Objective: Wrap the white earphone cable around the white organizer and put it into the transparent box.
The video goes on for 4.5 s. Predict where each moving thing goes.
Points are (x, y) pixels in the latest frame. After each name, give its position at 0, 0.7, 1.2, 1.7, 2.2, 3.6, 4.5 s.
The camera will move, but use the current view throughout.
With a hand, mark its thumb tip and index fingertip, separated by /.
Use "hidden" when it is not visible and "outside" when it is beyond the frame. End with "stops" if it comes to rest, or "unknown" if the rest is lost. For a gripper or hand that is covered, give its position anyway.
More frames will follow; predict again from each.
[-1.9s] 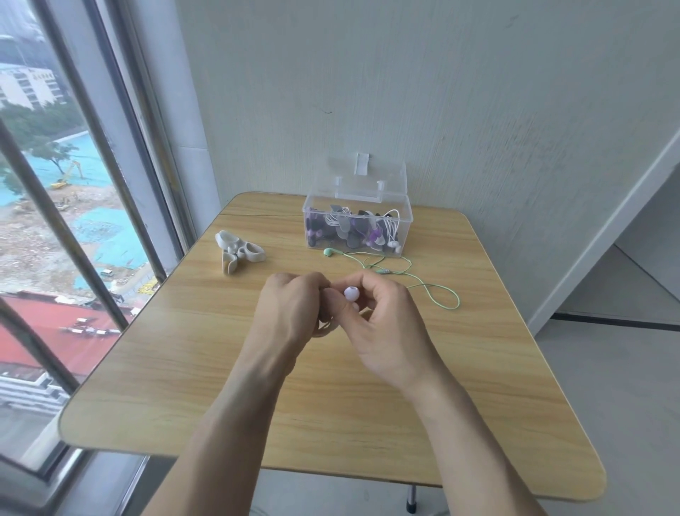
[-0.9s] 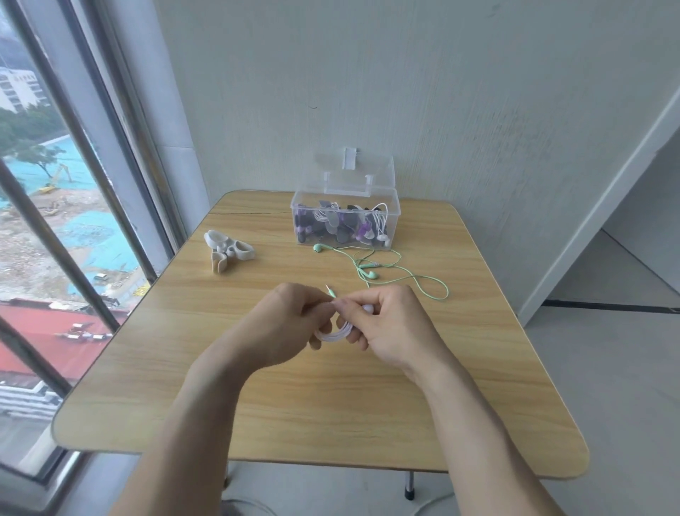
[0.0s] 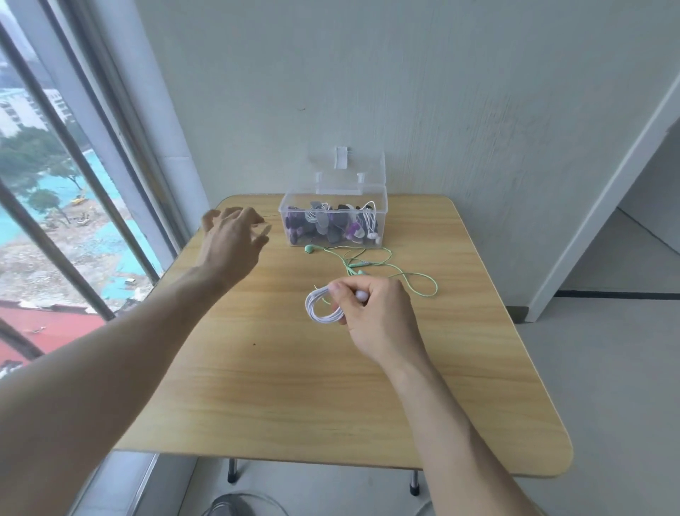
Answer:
white earphones: (327, 303) (356, 294) (341, 333) (359, 315) (359, 318) (366, 336) (343, 333)
white cable organizer: hidden (320, 329) (333, 360) (321, 363) (323, 362) (323, 325) (333, 319)
left hand: (263, 234)/(257, 223) (347, 332)/(332, 314) (343, 359)/(338, 314) (335, 343)/(364, 325) (347, 305)/(349, 333) (357, 313)/(342, 324) (363, 313)/(356, 305)
right hand: (336, 282)/(327, 296) (367, 277)/(352, 283) (341, 313)/(327, 323) (361, 296)/(349, 310) (362, 298)/(344, 312) (353, 312)/(349, 322) (328, 350)/(307, 355)

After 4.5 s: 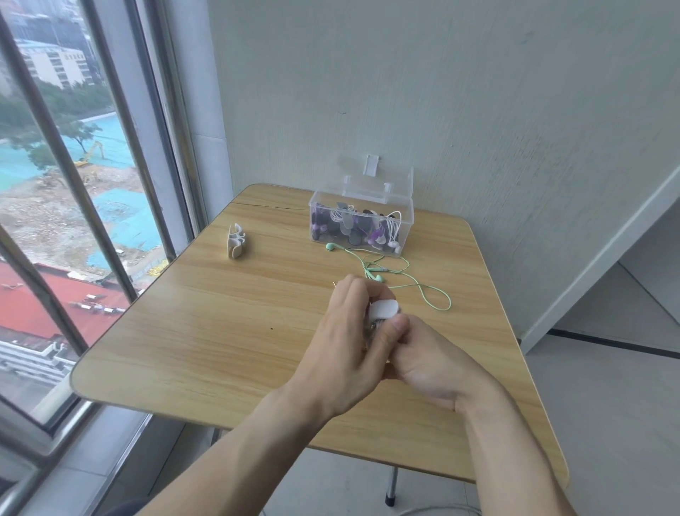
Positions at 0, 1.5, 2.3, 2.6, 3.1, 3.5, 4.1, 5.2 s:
white earphones: (375, 329) (371, 290) (371, 299) (374, 300) (373, 305) (364, 310) (363, 303) (348, 297)
white cable organizer: (381, 312) (352, 293) (348, 307) (356, 309) (342, 302) (340, 312) (348, 310) (329, 303)
left hand: (398, 313)/(390, 304) (352, 293)/(354, 271) (364, 304)/(368, 293) (374, 305)/(374, 299) (362, 304)/(367, 306) (368, 295)/(362, 316) (358, 294)/(358, 315) (339, 279)/(344, 304)
right hand: (356, 343)/(339, 344) (364, 300)/(377, 289) (382, 304)/(374, 287) (386, 299)/(378, 297) (384, 302)/(367, 297) (372, 311)/(357, 309) (361, 311)/(362, 307) (354, 307)/(343, 297)

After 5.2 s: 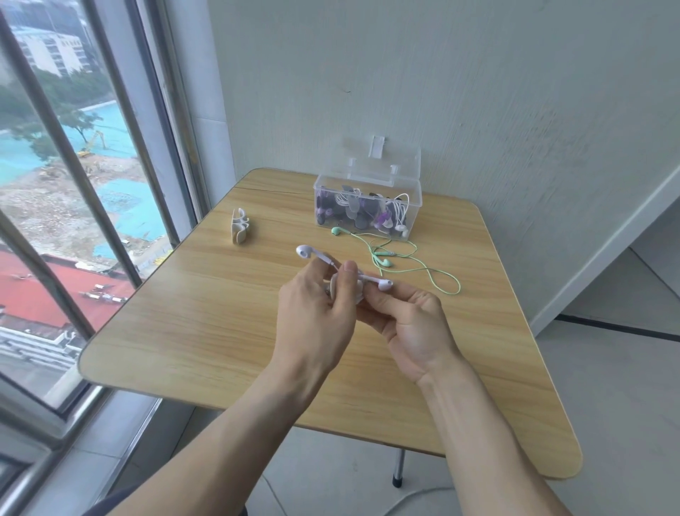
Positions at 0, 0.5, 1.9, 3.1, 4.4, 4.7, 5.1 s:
white earphones: (356, 280) (358, 284) (359, 290) (352, 288) (339, 269) (334, 273) (342, 286)
white cable organizer: (336, 286) (336, 293) (346, 298) (335, 286) (341, 274) (333, 280) (340, 288)
left hand: (347, 260)/(352, 286) (349, 263)/(351, 292) (362, 286)/(361, 306) (352, 270)/(369, 290) (317, 243)/(352, 266) (313, 250)/(341, 279) (316, 255)/(327, 283)
right hand: (362, 289)/(350, 280) (355, 296)/(355, 283) (374, 301)/(369, 285) (359, 287)/(379, 277) (363, 269)/(367, 263) (350, 278)/(343, 273) (367, 279)/(365, 273)

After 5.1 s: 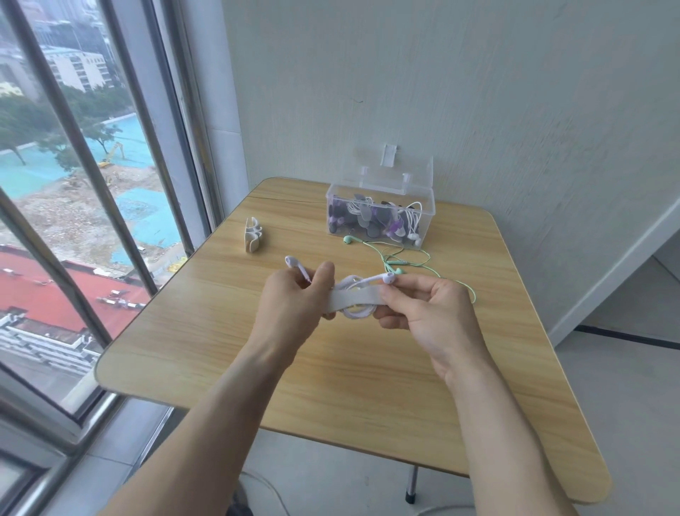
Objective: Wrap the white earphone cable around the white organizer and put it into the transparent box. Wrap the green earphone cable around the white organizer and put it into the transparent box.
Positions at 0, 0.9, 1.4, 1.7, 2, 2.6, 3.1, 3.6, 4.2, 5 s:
white earphones: (355, 296) (343, 338) (321, 334) (378, 229) (392, 187) (397, 205) (394, 212) stops
white cable organizer: (353, 298) (343, 324) (323, 323) (373, 226) (390, 188) (392, 201) (389, 207) stops
green earphones: (397, 263) (397, 263) (397, 263) (397, 263) (397, 263) (397, 263) (394, 272) (396, 285) (398, 333) (367, 276)
left hand: (329, 264)/(340, 293) (353, 279)/(334, 334) (343, 269)/(319, 318) (296, 250)/(306, 270) (316, 253)/(322, 273) (328, 253)/(327, 274) (346, 275)/(351, 275) (383, 333)/(383, 309) (336, 316)/(339, 321) (319, 236)/(325, 252)
right hand: (381, 289)/(379, 283) (354, 308)/(352, 304) (332, 308)/(324, 295) (397, 224)/(398, 220) (403, 180)/(404, 178) (393, 178)/(408, 189) (383, 290)/(394, 278) (373, 317)/(378, 324) (416, 339)/(418, 351) (470, 285)/(482, 271)

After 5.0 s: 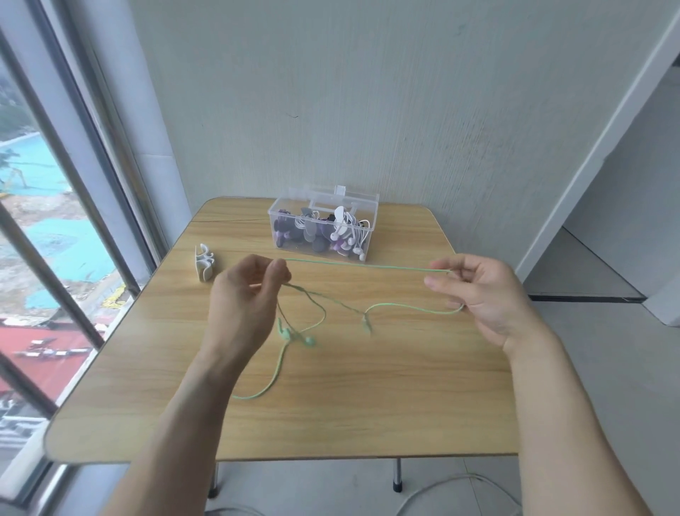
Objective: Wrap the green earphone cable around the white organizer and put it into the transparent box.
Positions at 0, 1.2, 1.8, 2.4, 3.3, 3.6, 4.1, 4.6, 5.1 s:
green earphones: (329, 289) (316, 269) (305, 266) (303, 273) (331, 329) (327, 322) (381, 324) (373, 380) (353, 359)
left hand: (278, 259)/(285, 273) (256, 275)/(262, 294) (235, 270)/(235, 278) (224, 276)/(216, 295) (294, 277)/(297, 295) (314, 297)/(307, 314) (269, 272)/(267, 312) (302, 290)/(317, 311) (316, 296)/(329, 302)
right hand: (422, 284)/(431, 269) (451, 243)/(458, 268) (464, 250)/(447, 275) (490, 272)/(466, 294) (364, 292)/(367, 253) (339, 275)/(341, 306) (447, 263)/(437, 275) (316, 305)/(310, 286) (333, 286)/(337, 294)

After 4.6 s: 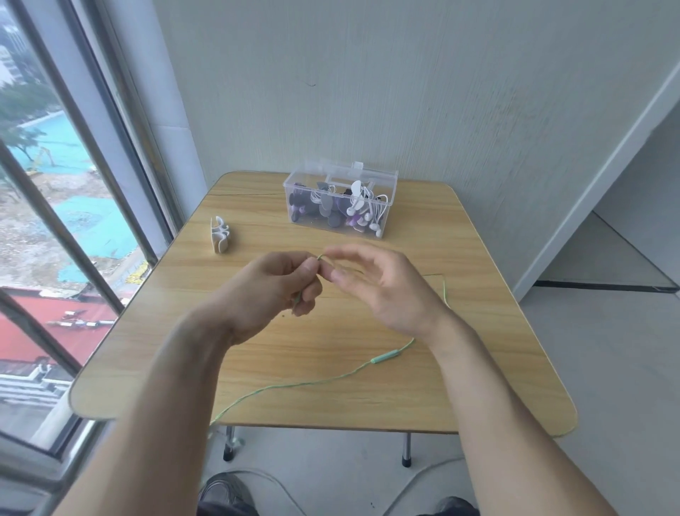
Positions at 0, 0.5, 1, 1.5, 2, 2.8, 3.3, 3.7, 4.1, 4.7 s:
green earphones: (387, 354) (367, 332) (341, 339) (330, 362) (316, 365) (360, 346) (356, 366) (387, 346) (358, 257) (393, 314)
left hand: (316, 262)/(332, 283) (331, 267)/(344, 274) (318, 267)/(331, 255) (339, 282)/(348, 305) (316, 255)/(330, 263) (322, 244)/(308, 266) (323, 245)/(337, 255) (350, 265)/(353, 296) (310, 227)/(304, 247) (362, 262)/(364, 296)
right hand: (330, 277)/(324, 258) (348, 259)/(352, 268) (319, 298)/(315, 310) (365, 251)/(378, 284) (322, 302)/(343, 334) (372, 265)/(378, 280) (329, 312)/(327, 318) (359, 274)/(369, 270) (369, 262)/(367, 282) (371, 267)/(368, 282)

